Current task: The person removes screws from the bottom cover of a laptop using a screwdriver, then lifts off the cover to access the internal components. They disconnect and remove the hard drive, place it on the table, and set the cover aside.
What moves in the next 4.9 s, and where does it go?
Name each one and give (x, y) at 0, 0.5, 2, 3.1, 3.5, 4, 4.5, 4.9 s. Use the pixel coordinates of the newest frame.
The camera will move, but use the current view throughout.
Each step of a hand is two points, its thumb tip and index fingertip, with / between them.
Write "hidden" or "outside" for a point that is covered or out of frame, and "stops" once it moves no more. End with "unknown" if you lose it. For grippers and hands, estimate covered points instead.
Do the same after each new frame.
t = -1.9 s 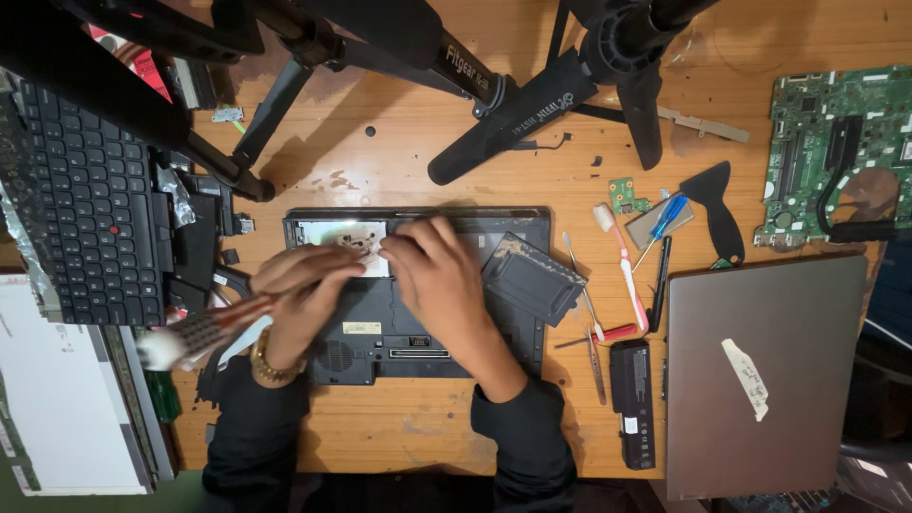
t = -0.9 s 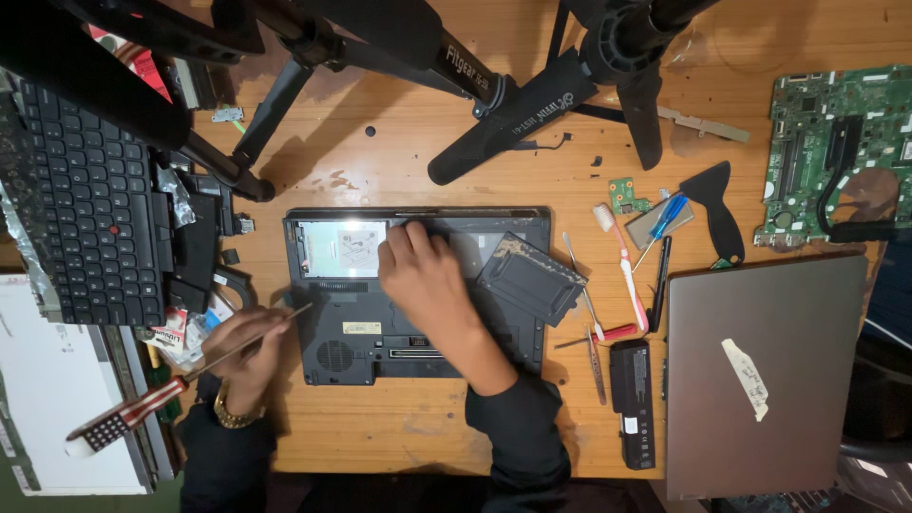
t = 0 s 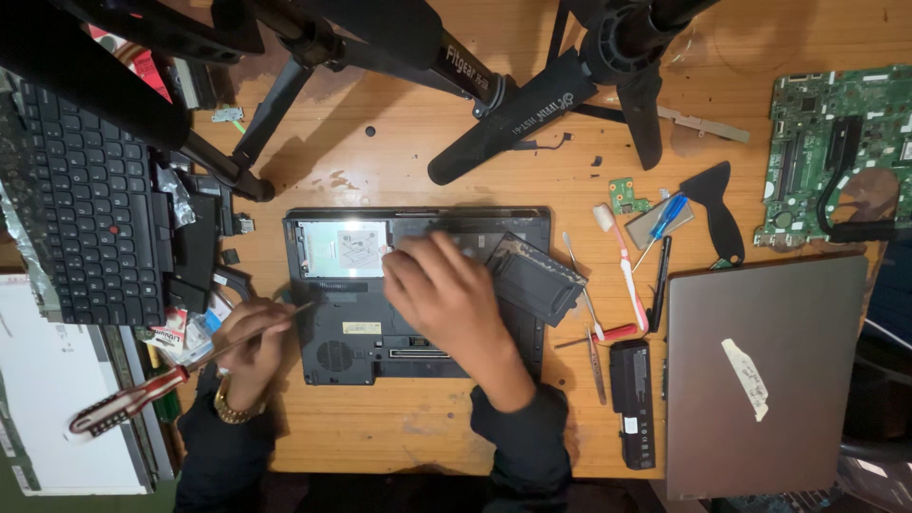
red and white handled screwdriver: (180, 375) (347, 318) (360, 300) (357, 303) (354, 303) (365, 279) (445, 300) (430, 266)
left hand: (285, 314)/(281, 312) (392, 283)/(383, 274) (382, 273)/(379, 259) (378, 285)/(376, 271) (394, 278)/(384, 266) (388, 271)/(376, 252) (380, 263)/(389, 250) (378, 261)/(366, 255)
right hand: (389, 271)/(396, 262) (375, 285)/(372, 280) (392, 276)/(368, 265) (376, 279)/(369, 260) (376, 278)/(362, 263) (389, 269)/(379, 259) (421, 291)/(426, 272) (448, 301)/(445, 272)

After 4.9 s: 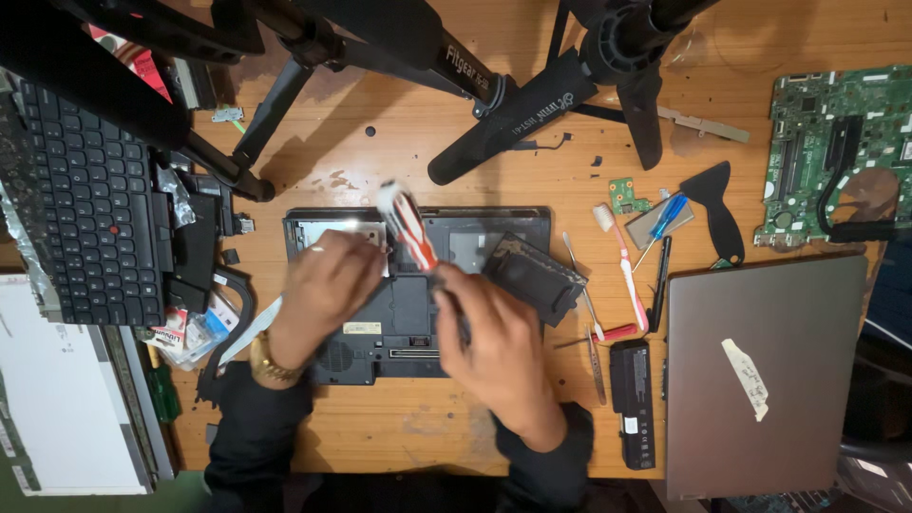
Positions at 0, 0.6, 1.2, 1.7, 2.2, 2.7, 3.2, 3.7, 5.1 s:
red and white handled screwdriver: (429, 265) (462, 291) stops
2.5-inch hard drive: (342, 234) (342, 234) (342, 234) (342, 234) (342, 234) (342, 234) (342, 234) (367, 252) (364, 259)
thin metal pry tool: (583, 282) (583, 282) (583, 282) (502, 294) (426, 306) (434, 296) (434, 293) stops
left hand: (378, 260)/(365, 254) (365, 263)/(354, 229) (343, 252)/(349, 225) (348, 252)/(349, 227) (348, 253)/(350, 228) (348, 253)/(350, 229) (389, 295)/(386, 232) (401, 292)/(389, 239) (381, 285)/(381, 227)
right hand: (447, 300)/(445, 271) (504, 353)/(506, 335) (595, 315)/(618, 304) (627, 349)/(624, 338) (449, 338)/(438, 311) (464, 323)/(448, 295) (468, 317)/(451, 295) (469, 321)/(451, 295) (462, 313)/(452, 293)

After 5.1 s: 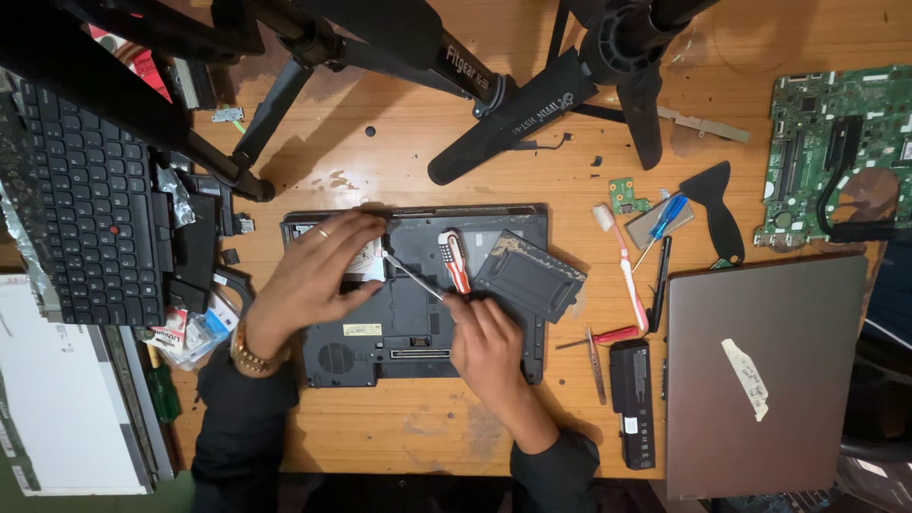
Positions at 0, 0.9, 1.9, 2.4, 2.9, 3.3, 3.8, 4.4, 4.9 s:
2.5-inch hard drive: (363, 259) (365, 259) (376, 256) (377, 310) (342, 296) (338, 295) (336, 280) (380, 324) (366, 324)
thin metal pry tool: (430, 289) (435, 288) (451, 292) (457, 292) (472, 319) (484, 342) (459, 363) (429, 388) (406, 394)
left hand: (381, 285)/(381, 227) (384, 284)/(377, 242) (390, 277)/(392, 248) (377, 350)/(376, 307) (293, 262)/(348, 258) (289, 256)/(344, 254) (290, 241)/(335, 226) (343, 284)/(393, 283) (327, 284)/(381, 285)
right hand: (462, 313)/(452, 293) (468, 309)/(456, 291) (472, 306)/(462, 290) (489, 317)/(495, 291) (472, 347)/(456, 341) (506, 348)/(501, 332) (492, 386)/(499, 384) (438, 413)/(447, 404) (406, 411)/(417, 404)

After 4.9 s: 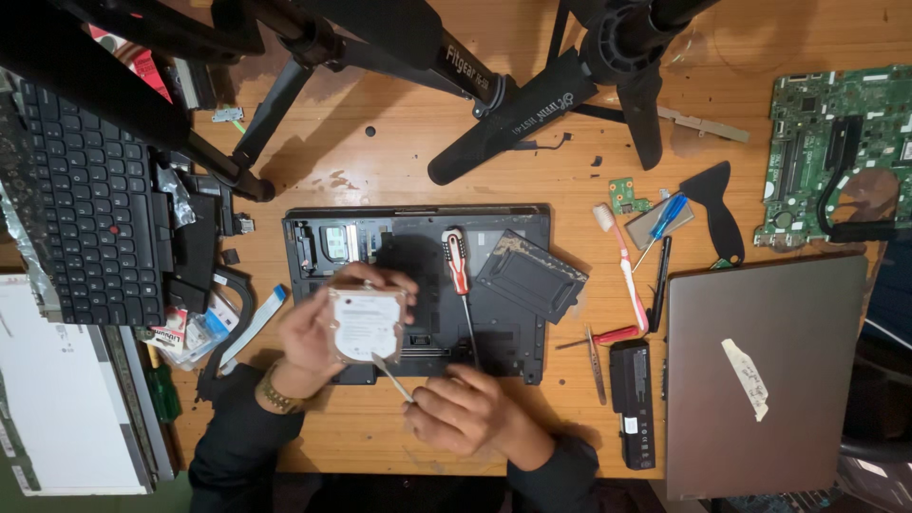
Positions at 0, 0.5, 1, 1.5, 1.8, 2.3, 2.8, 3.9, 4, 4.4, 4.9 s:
2.5-inch hard drive: (366, 325) (392, 345) (368, 344) (362, 335) (366, 335) (434, 371) (466, 342) (404, 359) (403, 362) (391, 360) (390, 359)
thin metal pry tool: (406, 395) (403, 398) (412, 419) (475, 379) (492, 371) (486, 382) (532, 331) (399, 405) (399, 405) (422, 385) (415, 390)
left hand: (327, 285)/(381, 286) (359, 314)/(414, 315) (322, 315)/(380, 314) (317, 307)/(376, 305) (319, 307)/(379, 308) (453, 422)/(456, 382) (437, 372)/(419, 278) (353, 362)/(443, 329) (349, 365)/(436, 336) (334, 361)/(420, 338) (337, 358)/(417, 334)
right hand: (406, 412)/(417, 405) (401, 416)/(409, 407) (410, 436)/(414, 423) (485, 501)/(464, 424) (487, 452)/(477, 394) (456, 388)/(481, 390) (487, 367)/(497, 365) (394, 461)/(401, 414) (393, 465)/(402, 417) (408, 446)/(420, 401) (409, 443)/(417, 403)

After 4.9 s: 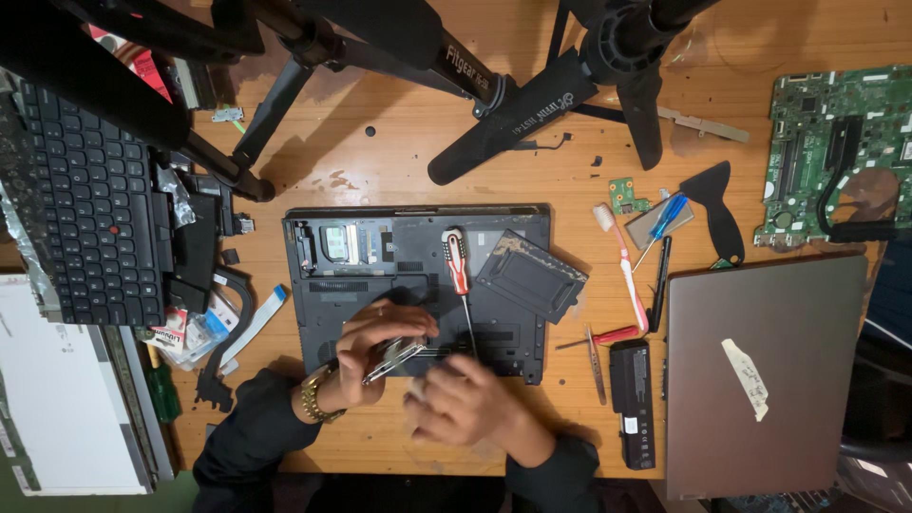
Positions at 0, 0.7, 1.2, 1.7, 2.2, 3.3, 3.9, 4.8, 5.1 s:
2.5-inch hard drive: (393, 359) (387, 357) (388, 360) (375, 325) (365, 332) (371, 322) stops
thin metal pry tool: (418, 390) (585, 313) (597, 291) stops
pink and white toothbrush: (626, 266) (626, 266) (626, 266) (488, 352) (456, 341) (413, 355) (416, 348) (414, 355) (419, 356)
left hand: (340, 359)/(420, 335) (362, 341)/(413, 335) (367, 338)/(415, 340) (330, 301)/(395, 302) (284, 343)/(387, 308) (276, 324)/(375, 303) (277, 333)/(379, 304) (283, 339)/(387, 319) (285, 341)/(388, 310)
right hand: (412, 444)/(419, 404) (577, 332)/(571, 308) (626, 287)/(638, 279) (511, 371)/(512, 356) (472, 364)/(466, 349) (427, 376)/(444, 397) (425, 392)/(427, 387) (401, 411)/(441, 411) (428, 399)/(435, 389)

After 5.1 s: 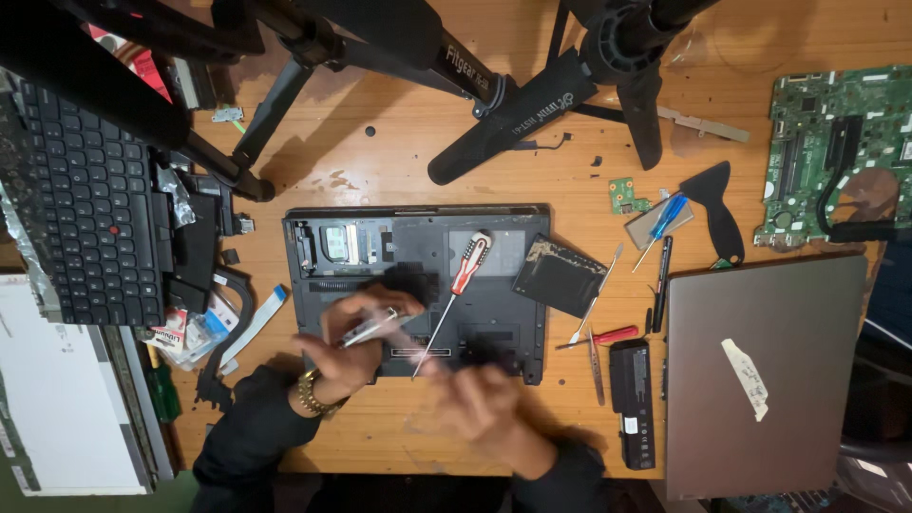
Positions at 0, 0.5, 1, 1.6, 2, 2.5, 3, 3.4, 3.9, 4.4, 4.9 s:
2.5-inch hard drive: (370, 326) (370, 331) (380, 346) (375, 350) (368, 337) (364, 338) (366, 338) (361, 339) (388, 350) (438, 370) (446, 377)
pink and white toothbrush: (419, 356) (410, 371) (391, 383) (407, 375) (385, 392) (386, 393) (390, 389) (554, 314) (631, 275) stops
left hand: (285, 342)/(388, 310) (284, 347)/(392, 316) (298, 374)/(401, 322) (293, 372)/(394, 319) (285, 358)/(391, 318) (284, 362)/(390, 316) (283, 361)/(388, 316) (280, 351)/(382, 317) (312, 309)/(397, 333) (421, 391)/(446, 356) (395, 411)/(440, 324)
right hand: (428, 400)/(434, 390) (421, 418)/(431, 405) (428, 406)/(429, 407) (412, 413)/(432, 399) (407, 406)/(408, 390) (430, 410)/(404, 390) (430, 402)/(407, 383) (562, 354)/(569, 339) (467, 375)/(480, 342) (459, 389)/(464, 375) (483, 401)/(483, 397)

